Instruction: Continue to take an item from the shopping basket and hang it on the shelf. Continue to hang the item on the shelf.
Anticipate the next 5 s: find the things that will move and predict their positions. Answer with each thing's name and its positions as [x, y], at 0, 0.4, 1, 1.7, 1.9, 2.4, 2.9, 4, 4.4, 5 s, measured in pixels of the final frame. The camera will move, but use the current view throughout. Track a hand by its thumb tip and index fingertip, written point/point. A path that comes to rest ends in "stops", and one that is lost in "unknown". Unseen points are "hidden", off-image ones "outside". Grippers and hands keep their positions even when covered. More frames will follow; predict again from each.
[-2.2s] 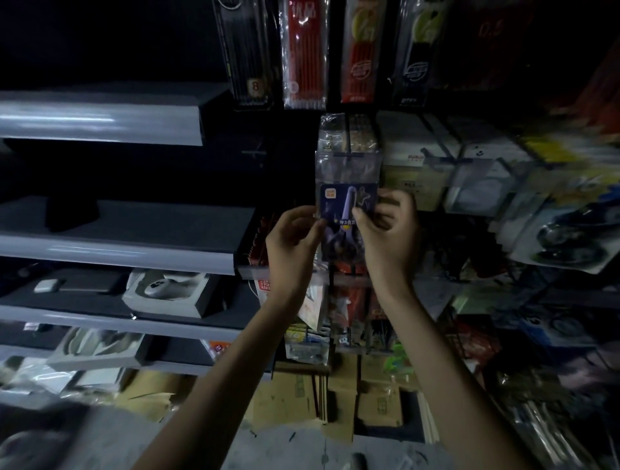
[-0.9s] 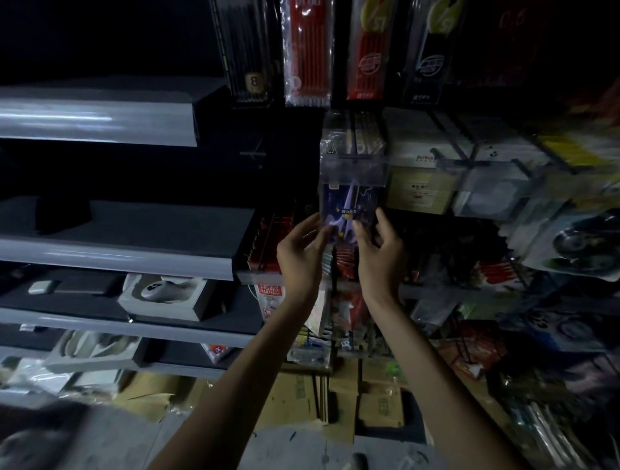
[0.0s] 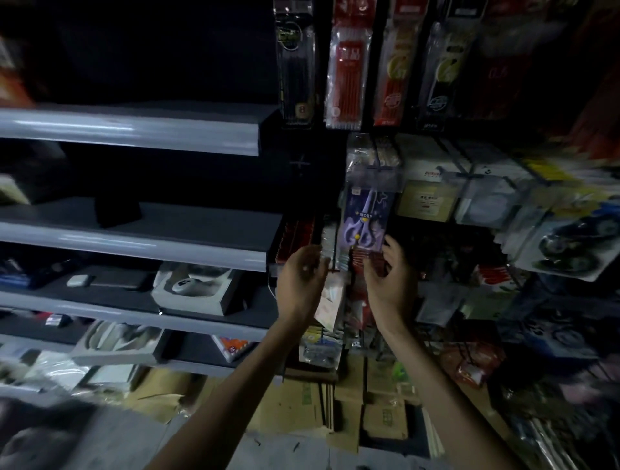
left hand: [329, 259]/[323, 248] [196, 365]/[185, 342] outside outside unknown
right hand: [366, 258]/[385, 237] [237, 338]/[241, 306] outside outside outside outside outside outside unknown

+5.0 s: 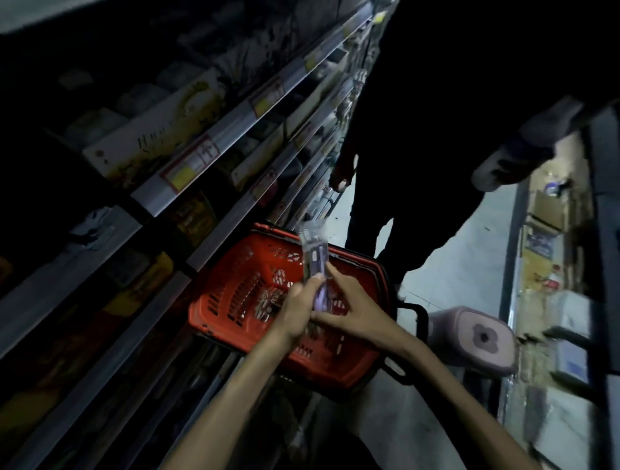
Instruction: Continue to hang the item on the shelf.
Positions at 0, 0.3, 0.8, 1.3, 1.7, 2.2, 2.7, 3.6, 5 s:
teal scissors pack: [311, 271] [339, 305] outside outside hidden hidden hidden hidden hidden
purple scissors pack: [319, 277] [369, 323] outside outside hidden hidden hidden hidden hidden
left hand: [324, 276]/[337, 294] [362, 319]/[374, 324] outside outside unknown
right hand: [308, 313]/[323, 261] [406, 313]/[402, 302] outside outside unknown

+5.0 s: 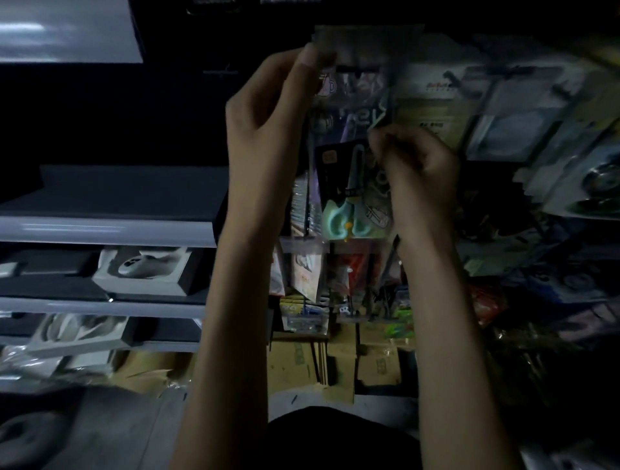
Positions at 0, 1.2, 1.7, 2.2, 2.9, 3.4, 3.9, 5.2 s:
teal scissors pack: [353, 174] [347, 153] [351, 155] [350, 153] [345, 151] [347, 147] [350, 137] [349, 137]
purple scissors pack: [382, 199] [380, 183] [386, 182] hidden hidden hidden hidden hidden
left hand: [301, 75]/[326, 79] [302, 101]/[317, 87] [316, 179]/[317, 170] [317, 186]/[316, 176] [319, 167]/[317, 167] [330, 173]/[302, 147] [329, 158]/[315, 148] [329, 166]/[309, 149]
right hand: [377, 138]/[378, 136] [375, 108]/[376, 112] [376, 104]/[373, 119] [371, 153]/[385, 155] [356, 153]/[380, 155] [351, 162]/[391, 146] [352, 156]/[391, 140] [376, 152]/[398, 151]

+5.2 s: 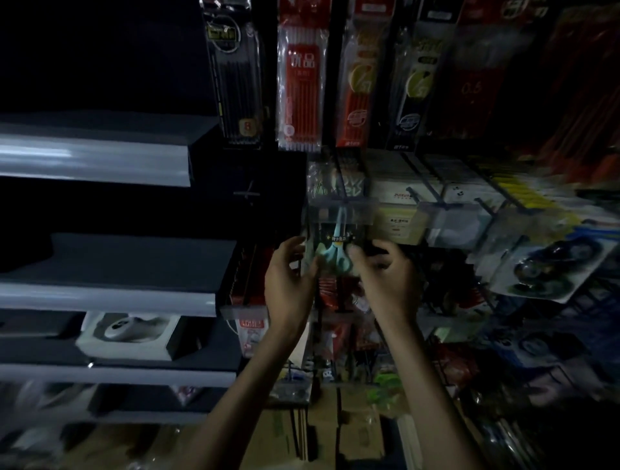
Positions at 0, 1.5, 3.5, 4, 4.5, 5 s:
teal scissors pack: [337, 235] [340, 253] hidden hidden hidden hidden
purple scissors pack: hidden [350, 352] [340, 248] stops
left hand: [320, 252]/[303, 237] [317, 337]/[320, 326] unknown
right hand: [357, 244]/[374, 240] [362, 316]/[358, 307] [354, 217]/[347, 219] [352, 209]/[346, 213] [353, 216]/[350, 217] [352, 218]/[357, 222]

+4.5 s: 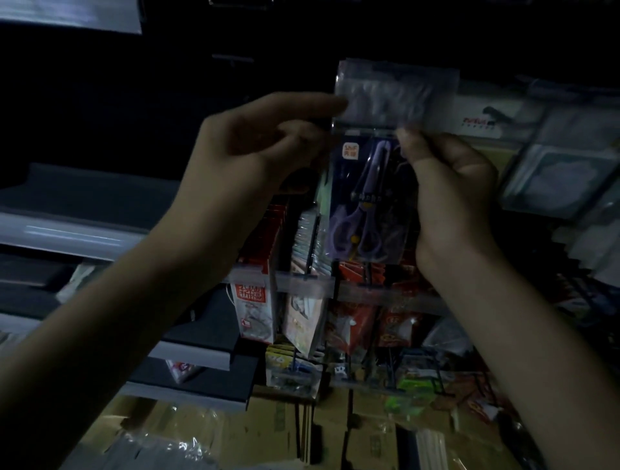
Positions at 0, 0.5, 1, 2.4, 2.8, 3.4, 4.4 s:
purple scissors pack: [370, 181] [370, 179] [370, 181] [368, 167] [371, 166] [359, 167] hidden
left hand: [309, 135]/[330, 115] [322, 178]/[320, 161] [331, 177]/[327, 173] [339, 187]/[326, 167] [337, 190]/[332, 171] [336, 207]/[307, 189] outside
right hand: [401, 134]/[396, 139] [399, 137]/[407, 142] [387, 175]/[420, 154] [377, 195]/[412, 187] [380, 191]/[408, 180] [380, 221]/[410, 199] outside

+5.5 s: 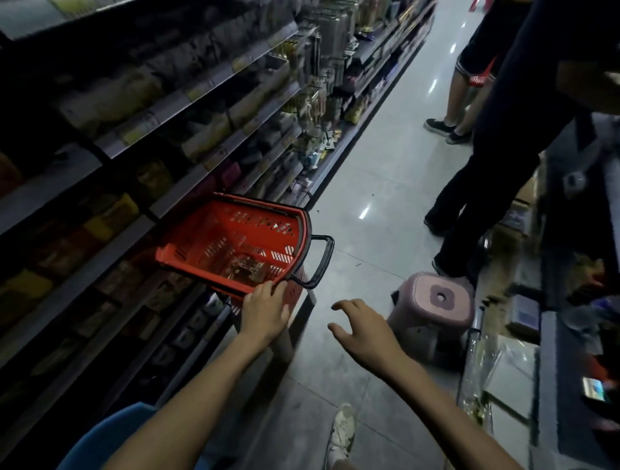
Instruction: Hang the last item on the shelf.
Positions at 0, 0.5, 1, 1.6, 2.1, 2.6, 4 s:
teal scissors pack: [247, 269] [247, 269] [247, 269] [247, 269] [249, 275] [259, 223] [510, 327]
left hand: [286, 307]/[282, 283] [274, 305]/[276, 282] [212, 269]/[205, 280] [210, 271]/[204, 279] [209, 272]/[206, 279] [213, 264]/[211, 272] [516, 309]/[533, 314]
right hand: [331, 323]/[334, 306] [291, 260]/[294, 257] [271, 272]/[271, 270] [252, 277]/[254, 265] [259, 279]/[259, 275] [251, 236]/[252, 227] [575, 407]/[577, 389]

